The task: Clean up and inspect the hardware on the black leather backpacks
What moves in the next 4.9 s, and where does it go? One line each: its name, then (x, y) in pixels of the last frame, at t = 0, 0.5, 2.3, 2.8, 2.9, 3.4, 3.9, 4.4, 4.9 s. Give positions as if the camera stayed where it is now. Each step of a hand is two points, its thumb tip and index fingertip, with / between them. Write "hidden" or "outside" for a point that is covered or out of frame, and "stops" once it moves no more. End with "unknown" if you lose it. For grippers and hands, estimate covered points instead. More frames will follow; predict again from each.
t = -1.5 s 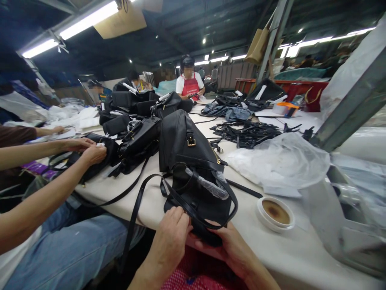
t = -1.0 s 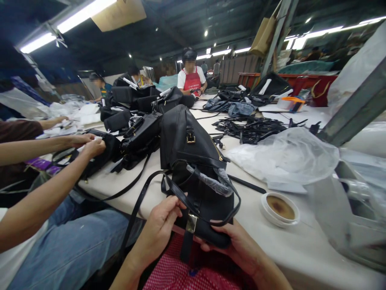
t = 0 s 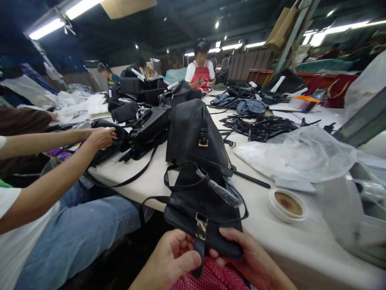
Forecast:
black leather backpack with gold buckle flap: (198, 165) (198, 168) (198, 169) (199, 166) (199, 166) (211, 147) (207, 156) (211, 168) (222, 168)
left hand: (204, 256)/(204, 252) (206, 255)/(208, 257) (203, 241)/(205, 240) (201, 238)/(201, 237) (202, 234)/(200, 233) unknown
right hand: (216, 229)/(211, 233) (231, 243)/(221, 244) unknown

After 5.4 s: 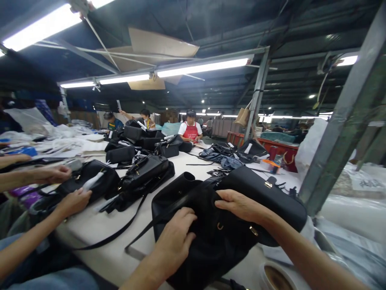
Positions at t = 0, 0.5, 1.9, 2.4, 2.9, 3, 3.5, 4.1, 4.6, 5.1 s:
black leather backpack with gold buckle flap: (211, 230) (200, 226) (179, 218) (182, 222) (182, 234) (184, 232) (182, 232) (186, 227) (192, 231) (189, 235)
left hand: (188, 233)/(200, 226) (170, 203)/(170, 185) (169, 196)/(167, 200) (174, 198)/(171, 203) (172, 200)/(171, 204) (169, 200)/(169, 204) (156, 206)/(161, 209) (217, 203)/(230, 204) (232, 231)/(237, 239) (234, 236)/(235, 243)
right hand: (215, 205)/(216, 212) (210, 204)/(204, 212) (175, 205)/(172, 205) (175, 205)/(174, 209) (197, 181)/(196, 185) (211, 181)/(214, 189) (250, 235)/(242, 233) (224, 214)/(225, 215) (235, 227)/(241, 232) (233, 244)/(242, 250)

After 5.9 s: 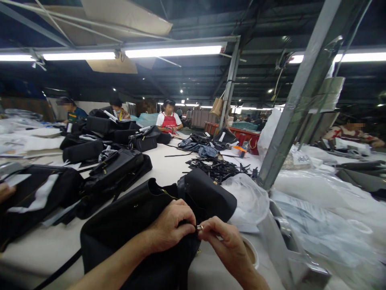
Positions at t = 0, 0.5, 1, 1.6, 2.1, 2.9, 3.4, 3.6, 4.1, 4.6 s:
black leather backpack with gold buckle flap: (148, 234) (144, 233) (144, 233) (145, 232) (143, 238) (138, 237) (133, 221) (135, 220) (139, 233) (145, 244)
left hand: (193, 230)/(194, 233) (191, 229)/(190, 231) (191, 232)/(190, 233) (193, 217)/(192, 224) (189, 213)/(188, 221) (179, 209)/(178, 216) (168, 204)/(171, 209) (168, 204)/(172, 197) (131, 214)/(143, 223) (173, 284)/(179, 242)
right hand: (201, 232)/(203, 239) (197, 230)/(200, 237) (197, 228)/(202, 236) (192, 232)/(188, 235) unknown

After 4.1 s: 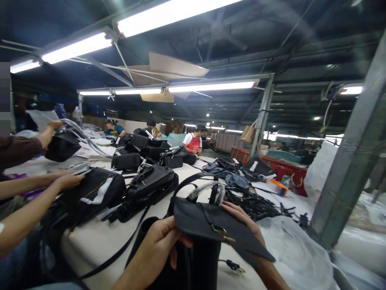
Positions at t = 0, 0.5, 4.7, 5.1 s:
black leather backpack with gold buckle flap: (184, 246) (188, 259) (192, 241) (195, 241)
left hand: (186, 224)/(193, 236) outside/(223, 269) (202, 195)/(203, 206) (221, 201)/(223, 214)
right hand: (227, 221)/(221, 207) (235, 239)/(221, 220) (213, 212)/(213, 220) (215, 209)/(212, 218)

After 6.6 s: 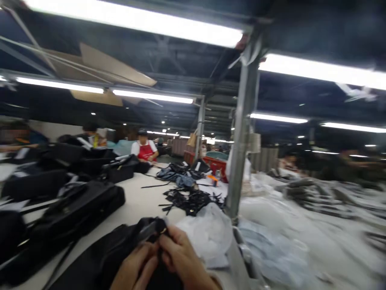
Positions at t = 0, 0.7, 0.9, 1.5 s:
black leather backpack with gold buckle flap: (121, 258) outside (110, 287) (111, 289)
left hand: (153, 252)/(157, 258) (154, 241)/(143, 259) (149, 246)/(144, 259) (145, 275)/(141, 270)
right hand: (151, 237)/(152, 244) (150, 268)/(151, 275) (149, 268)/(152, 269) (143, 266)/(144, 254)

